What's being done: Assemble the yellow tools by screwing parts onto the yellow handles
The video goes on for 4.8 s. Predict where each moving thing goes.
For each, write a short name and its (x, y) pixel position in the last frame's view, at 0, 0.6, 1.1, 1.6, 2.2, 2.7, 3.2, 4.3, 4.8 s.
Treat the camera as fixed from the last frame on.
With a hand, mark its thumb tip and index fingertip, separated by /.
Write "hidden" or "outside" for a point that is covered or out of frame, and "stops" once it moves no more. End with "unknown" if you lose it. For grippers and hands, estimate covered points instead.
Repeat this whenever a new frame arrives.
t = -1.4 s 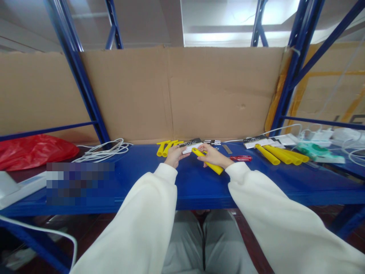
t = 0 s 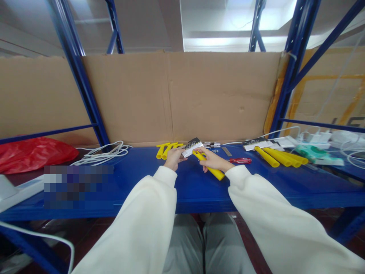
yellow scraper with black-and-white card sleeve: (205, 161) (207, 162) (207, 160) (239, 143) (265, 149) (264, 148) (266, 151) stops
yellow T-shaped handle: (178, 146) (178, 146) (178, 146) (178, 146) (178, 146) (178, 146) (179, 149) (179, 148) (203, 144)
left hand: (185, 150)/(184, 147) (187, 152)/(185, 150) (190, 147)/(190, 148) (192, 149)/(192, 150) (193, 151)/(192, 152) (191, 152)/(192, 152) (178, 152)/(179, 149) (179, 147)/(176, 148) (196, 151)/(196, 148)
right hand: (199, 163)/(192, 151) (202, 163)/(191, 158) (201, 161)/(191, 153) (233, 141)/(226, 135) (260, 149)/(256, 147) (260, 145)/(256, 143) (233, 142)/(231, 138) (232, 146)/(228, 144) (226, 142)/(223, 144)

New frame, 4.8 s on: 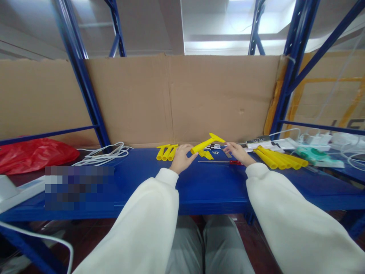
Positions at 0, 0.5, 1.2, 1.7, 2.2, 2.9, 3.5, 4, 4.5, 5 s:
yellow T-shaped handle: (203, 145) (203, 153) (190, 160) (188, 159) (187, 160) (186, 161) (186, 160) (185, 160) (186, 162) (185, 163)
grey metal blade: hidden hidden hidden (227, 153) (227, 151) (202, 149) (199, 153) (199, 152) (205, 156) (204, 158)
left hand: (196, 153)/(196, 150) (196, 160)/(197, 156) (190, 161)/(192, 157) (187, 162)/(191, 157) (188, 161)/(191, 156) (189, 161)/(191, 159) (189, 160)/(191, 157) (189, 161)/(192, 156) (194, 162)/(200, 151) (193, 164)/(201, 158)
right hand: (226, 144)/(223, 146) (218, 151)/(220, 156) (224, 147)/(222, 151) (224, 151)/(232, 152) (224, 151)/(230, 152) (206, 153)/(206, 156) (202, 160)/(203, 162) (202, 161)/(202, 164) (199, 160)/(205, 161) (199, 159)/(204, 162)

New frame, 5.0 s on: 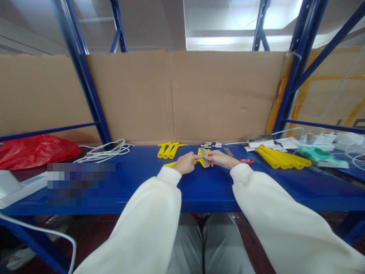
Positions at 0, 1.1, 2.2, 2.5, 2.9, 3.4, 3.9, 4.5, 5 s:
grey metal blade: (205, 157) (198, 155) (195, 157) (195, 158) stops
flat yellow clamp plate: (210, 154) (210, 154) (210, 154) (210, 154) (210, 154) (210, 154) (209, 153) (211, 152) (214, 142)
left hand: (194, 162)/(202, 157) (189, 161)/(197, 155) (186, 163)/(195, 157) stops
right hand: (200, 157)/(205, 160) (210, 150)/(211, 152) (220, 160)/(218, 162) (223, 157)/(222, 158) (222, 154)/(219, 156) (211, 155)/(213, 157) (209, 155)/(211, 152) (214, 154)/(216, 151) (218, 146)/(217, 147)

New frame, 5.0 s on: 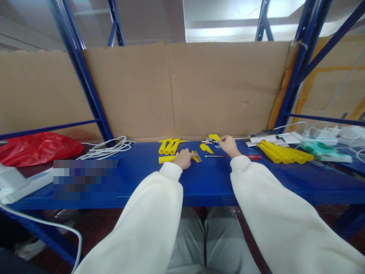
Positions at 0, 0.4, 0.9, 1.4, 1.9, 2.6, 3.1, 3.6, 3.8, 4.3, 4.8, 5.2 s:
grey metal blade: (198, 156) (199, 156) (200, 155) (200, 155) (200, 156) hidden hidden (207, 156) (208, 155) (208, 156) (208, 160) (208, 161)
flat yellow clamp plate: (214, 138) (215, 141) (206, 150) (205, 151) (203, 152) (202, 153) (202, 153) (203, 153) (204, 153) (204, 153) (204, 157) (204, 158)
left hand: (187, 159)/(198, 155) (188, 159)/(199, 155) (189, 158)/(199, 153) (189, 159)/(199, 154) (189, 159)/(197, 151) (191, 159)/(198, 152) (192, 158)/(199, 153) (193, 157)/(201, 153) (193, 155)/(201, 153) (194, 156)/(203, 150) (197, 158)/(206, 154) (199, 160)/(205, 156)
right hand: (219, 141)/(218, 142) (217, 135)/(217, 137) (205, 148)/(205, 148) (204, 148)/(204, 144) (202, 150)/(203, 145) (202, 152)/(201, 146) (202, 152)/(203, 145) (204, 149)/(204, 145) (206, 147)/(207, 144) (202, 149)/(203, 148) (203, 153)/(202, 151) (203, 152)/(201, 151)

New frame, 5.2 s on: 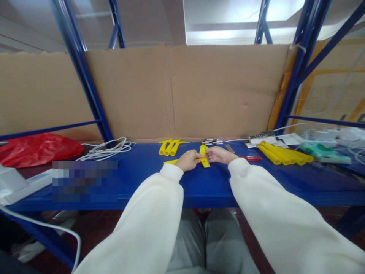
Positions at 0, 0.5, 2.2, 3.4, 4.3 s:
right hand: (204, 153)/(201, 153) (222, 146)/(219, 143) (224, 152)/(222, 153) (225, 152)/(224, 149) (222, 152)/(221, 151)

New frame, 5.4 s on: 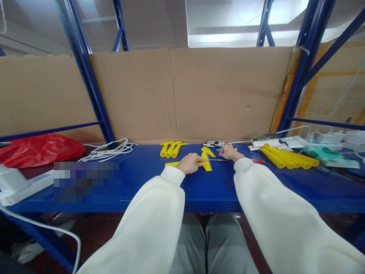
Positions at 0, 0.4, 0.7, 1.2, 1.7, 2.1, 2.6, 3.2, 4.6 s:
flat yellow clamp plate: (206, 162) (207, 163) (207, 164) (208, 164) (208, 164) (208, 165) (210, 166) (209, 163) (197, 149)
small silver screw: (221, 151) (209, 152) (206, 155) (206, 155) (206, 155) (207, 156) (209, 157) (208, 156) hidden
left hand: (201, 164)/(205, 160) (201, 165)/(206, 161) (202, 165)/(207, 162) (202, 165)/(207, 162) (202, 165)/(208, 162) (203, 166)/(208, 164) (204, 166)/(210, 164) (203, 164)/(209, 162) (195, 151)/(196, 147)
right hand: (220, 154)/(219, 156) (207, 152)/(207, 154) (204, 154)/(205, 156) (204, 154)/(205, 157) (205, 155)/(206, 156) (205, 157)/(207, 153) (207, 158)/(210, 156) (205, 156)/(209, 151) (220, 142)/(219, 142)

